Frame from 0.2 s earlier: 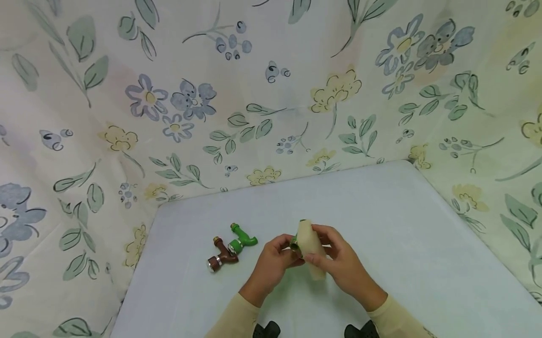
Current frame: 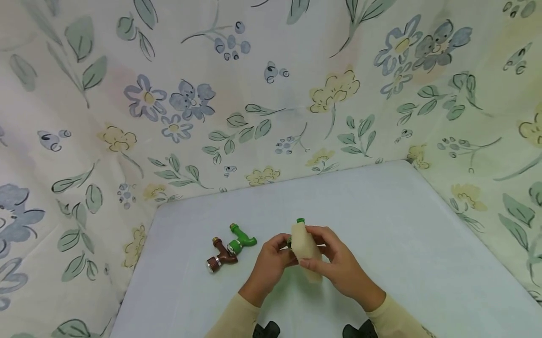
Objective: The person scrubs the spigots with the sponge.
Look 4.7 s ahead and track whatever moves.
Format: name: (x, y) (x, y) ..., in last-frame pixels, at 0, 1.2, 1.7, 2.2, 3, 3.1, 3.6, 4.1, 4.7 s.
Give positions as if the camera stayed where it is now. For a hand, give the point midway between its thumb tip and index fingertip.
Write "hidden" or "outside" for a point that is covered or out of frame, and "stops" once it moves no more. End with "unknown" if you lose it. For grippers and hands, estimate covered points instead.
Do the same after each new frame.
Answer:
green spigot: (292, 242) (300, 244) (295, 240) (291, 245) (299, 243) (299, 242) (289, 240) (289, 230) (293, 235)
beige sponge: (306, 249) (318, 238) (311, 246) (307, 247) (318, 238) (318, 238) (304, 249) (309, 249) (314, 248)
right hand: (304, 246) (315, 232) (307, 242) (305, 243) (314, 232) (315, 232) (303, 244) (307, 244) (309, 241)

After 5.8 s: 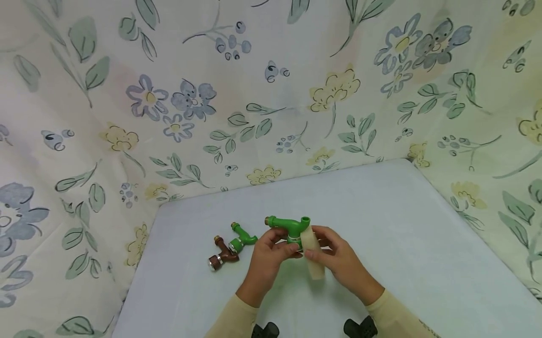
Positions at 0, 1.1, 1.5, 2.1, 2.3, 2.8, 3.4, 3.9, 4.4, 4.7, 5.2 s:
green spigot: (292, 228) (291, 228) (297, 229) (289, 229) (294, 231) (294, 234) (283, 235) stops
left hand: (295, 241) (293, 239) (295, 242) (290, 237) (293, 240) (286, 234) (286, 237) (293, 241) stops

